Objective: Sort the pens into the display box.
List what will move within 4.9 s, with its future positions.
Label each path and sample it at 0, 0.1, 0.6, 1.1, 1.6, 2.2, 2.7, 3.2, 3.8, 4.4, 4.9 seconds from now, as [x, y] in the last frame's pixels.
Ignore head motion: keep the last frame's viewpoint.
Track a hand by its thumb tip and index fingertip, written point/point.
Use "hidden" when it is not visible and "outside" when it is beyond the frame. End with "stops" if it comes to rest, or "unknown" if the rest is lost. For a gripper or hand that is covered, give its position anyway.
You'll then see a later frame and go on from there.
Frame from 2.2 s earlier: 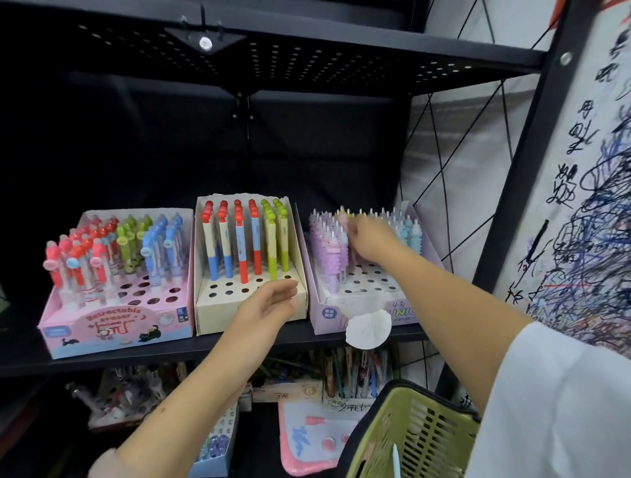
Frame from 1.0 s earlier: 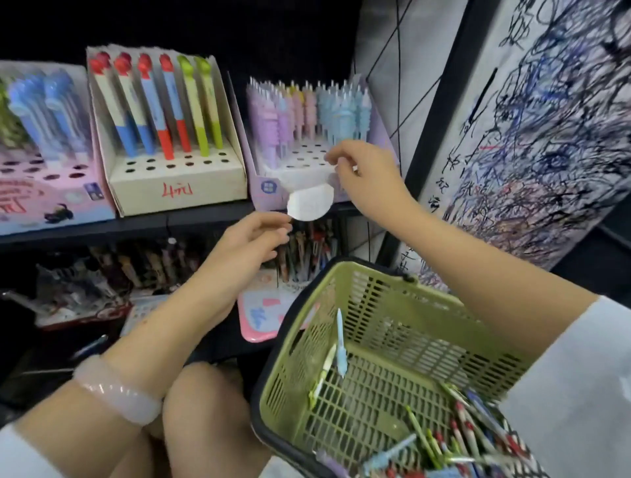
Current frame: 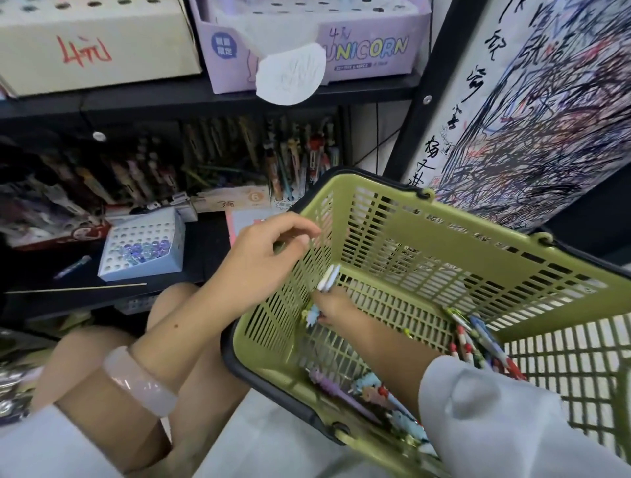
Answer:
light blue unicorn pen: [323, 293] [321, 294] [326, 360] [321, 360] [311, 198] [54, 169] outside outside outside outside outside
green and white retractable eraser pen: [317, 295] [315, 295] [323, 372] [321, 373] [299, 234] outside outside [7, 107] [135, 85] [109, 75] outside
purple unicorn pen: [342, 395] [342, 395] [342, 395] [336, 407] [243, 250] outside outside outside [17, 25] outside outside
left hand: [308, 232]/[329, 230] [308, 233]/[329, 231] [306, 234]/[325, 232] [306, 232]/[324, 232] [271, 194]/[279, 192] outside/[19, 147] outside [56, 25]/[76, 47] [145, 15]/[163, 32] [96, 12]/[122, 35] outside
right hand: [313, 293]/[315, 301] [308, 291]/[314, 296] [340, 387]/[341, 374] [328, 387]/[339, 382] [285, 231]/[281, 238] [76, 168]/[53, 189] [16, 85]/outside outside outside outside outside

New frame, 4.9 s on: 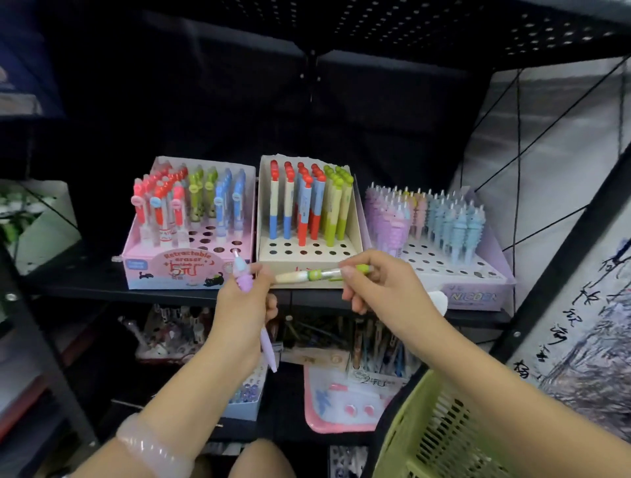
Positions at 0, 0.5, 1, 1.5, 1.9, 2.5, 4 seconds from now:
green and white retractable eraser pen: [321, 275] [232, 209] [209, 195] [208, 200] [208, 200] [208, 200] hidden
purple unicorn pen: [255, 311] [193, 277] [131, 310] [132, 299] [159, 282] [393, 208] hidden
left hand: [267, 267]/[271, 266] [218, 261]/[226, 282] [144, 257]/[153, 260] [136, 261]/[145, 262] [165, 248]/[172, 245] [324, 257]/[329, 234] outside
right hand: [339, 267]/[337, 271] [244, 152]/[251, 173] [196, 164]/[219, 172] [197, 175]/[220, 160] [195, 182]/[189, 181] [412, 166]/[403, 171] outside

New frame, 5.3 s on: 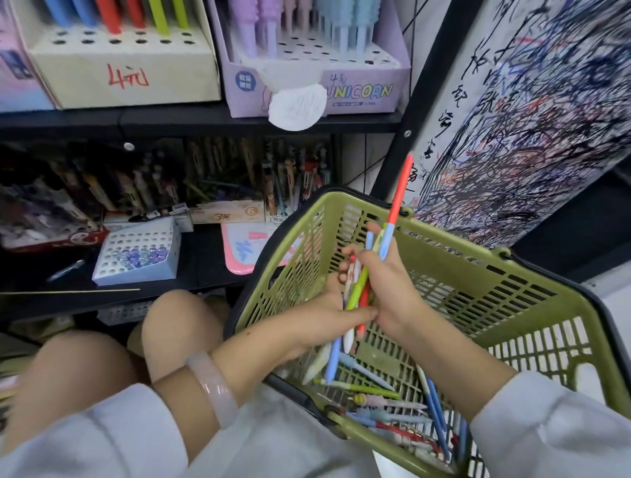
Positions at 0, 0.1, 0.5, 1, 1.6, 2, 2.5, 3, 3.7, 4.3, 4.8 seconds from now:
green ball-top pen: [365, 273] [364, 268] [359, 246] [329, 219] [338, 214] [350, 210] [364, 181] [351, 230] [256, 198] outside outside
red and blue ball-top pen: [393, 219] [392, 209] [407, 205] [347, 241] [342, 246] [356, 220] [364, 196] [320, 197] [245, 200] [40, 45] [48, 75]
red and blue ball-top pen: [365, 286] [365, 280] [342, 254] [330, 252] [329, 235] [342, 223] [354, 198] [340, 236] [242, 180] [14, 83] [9, 89]
green and white retractable eraser pen: [323, 350] [321, 346] [314, 309] [313, 307] hidden hidden hidden hidden [233, 174] outside outside
green and white retractable eraser pen: [352, 310] [350, 303] [329, 264] [317, 250] [317, 243] [326, 264] [331, 243] [327, 247] [219, 168] outside outside
blue and white pen with red ball top: [341, 320] [339, 311] [314, 294] [317, 292] [308, 279] [317, 259] [323, 231] [318, 264] [220, 238] [15, 151] [6, 148]
pink unicorn pen: hidden hidden hidden [287, 348] [286, 332] stops
red and white retractable eraser pen: hidden hidden [306, 349] [316, 350] [310, 335] stops
left hand: [376, 309]/[361, 282] [373, 304]/[361, 271] [339, 292]/[345, 269] [345, 264]/[348, 251] [340, 266]/[343, 242] [332, 232]/[358, 244] [314, 237]/[341, 260] [325, 236]/[352, 245] [257, 195]/[253, 202] [37, 75]/[51, 94] [33, 81]/[47, 98]
right hand: [351, 247]/[362, 223] [355, 238]/[362, 219] [378, 224]/[366, 216] [336, 256]/[312, 264] [319, 194]/[316, 197] [335, 179]/[341, 172] [345, 153]/[352, 139] [318, 194]/[325, 176] [267, 148]/[262, 163] outside outside

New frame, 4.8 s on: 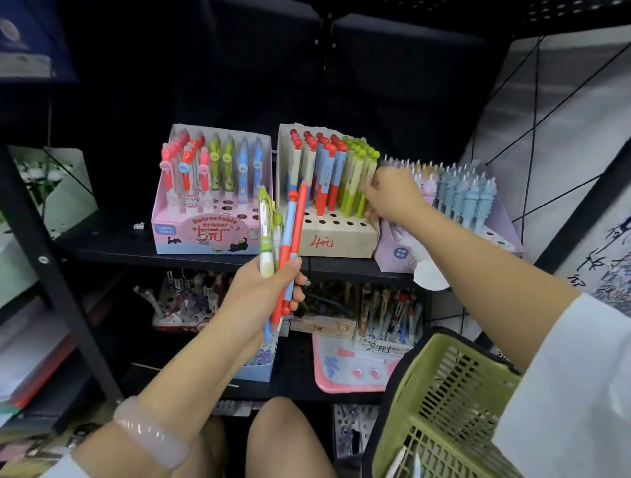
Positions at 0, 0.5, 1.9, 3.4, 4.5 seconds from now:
red and blue ball-top pen: [296, 246] [300, 254] [352, 161] [336, 176] [336, 176]
red and blue ball-top pen: [284, 258] [289, 261] [280, 264] [344, 166] [323, 175]
green and white retractable eraser pen: [276, 251] [282, 269] [270, 265] [273, 281] [232, 144]
green and white retractable eraser pen: [265, 235] [269, 239] [254, 243] [245, 247] [146, 227]
blue and white pen with red ball top: [270, 291] [273, 297] [267, 294] [261, 285] [185, 265]
left hand: [298, 256]/[300, 264] [302, 258]/[306, 267] [291, 261]/[295, 271] [278, 260]/[283, 268] [189, 241]/[210, 239]
right hand: [362, 186]/[372, 200] [307, 207]/[314, 194] [360, 134]/[364, 137] [348, 151]/[352, 159] [229, 98]/[246, 111]

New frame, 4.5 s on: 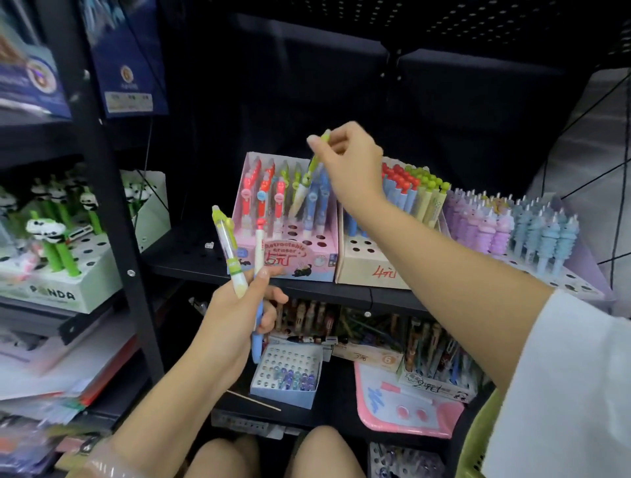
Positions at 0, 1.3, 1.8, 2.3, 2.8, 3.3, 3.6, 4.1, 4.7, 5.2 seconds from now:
green and white retractable eraser pen: [309, 175] hidden [299, 193] hidden hidden hidden hidden hidden hidden hidden
green and white retractable eraser pen: [230, 252] [283, 253] [301, 189] [293, 198] stops
blue and white pen with red ball top: [258, 291] [297, 299] [256, 290] [259, 275] [328, 175] [300, 204] [300, 204] [375, 171] [359, 209] [364, 221]
left hand: [264, 267]/[282, 266] [308, 290]/[318, 279] [258, 278]/[269, 280] [257, 269]/[271, 269] [270, 278]/[279, 261] [277, 295]/[289, 282] [315, 291]/[330, 281] [305, 300]/[322, 290] [303, 308]/[318, 297] [454, 391]/[473, 383]
right hand: [311, 133]/[324, 145] [282, 209]/[274, 193] [302, 156]/[306, 148] [299, 166]/[292, 166] [333, 156]/[330, 164] [307, 225]/[306, 220] [325, 217]/[321, 214] [368, 163]/[373, 167] [354, 219]/[363, 226] [497, 408]/[493, 417]

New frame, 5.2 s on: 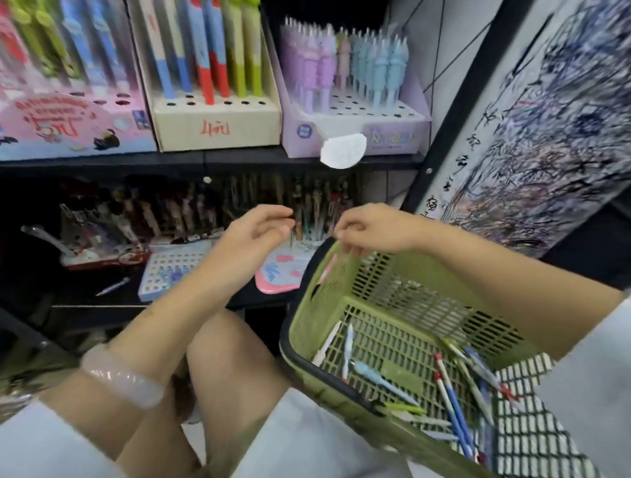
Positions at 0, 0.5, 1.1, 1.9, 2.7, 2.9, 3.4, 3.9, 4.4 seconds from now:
bunch of pastel unicorn and green pens: [399, 402] [399, 402] [412, 422] [416, 428] [421, 364] [417, 320] [394, 295] [368, 273] [284, 241]
red retractable eraser pen with blue badge: hidden [401, 440] [402, 441] [416, 448] [431, 389] [419, 344] [418, 312] [372, 281] [304, 234]
left hand: [287, 224]/[298, 210] [374, 301]/[385, 290] [371, 301]/[383, 293] [370, 305]/[385, 301] [366, 300]/[377, 293] [374, 293]/[364, 296] [350, 257]/[356, 257] [353, 229]/[369, 244] [307, 199]/[313, 199]
right hand: [335, 233]/[334, 241] [371, 396]/[368, 367] [408, 450]/[371, 400] [413, 447]/[377, 399] [400, 368]/[399, 338] [384, 330]/[381, 310] [388, 285]/[384, 274] [346, 226]/[344, 243] [312, 177]/[300, 176]

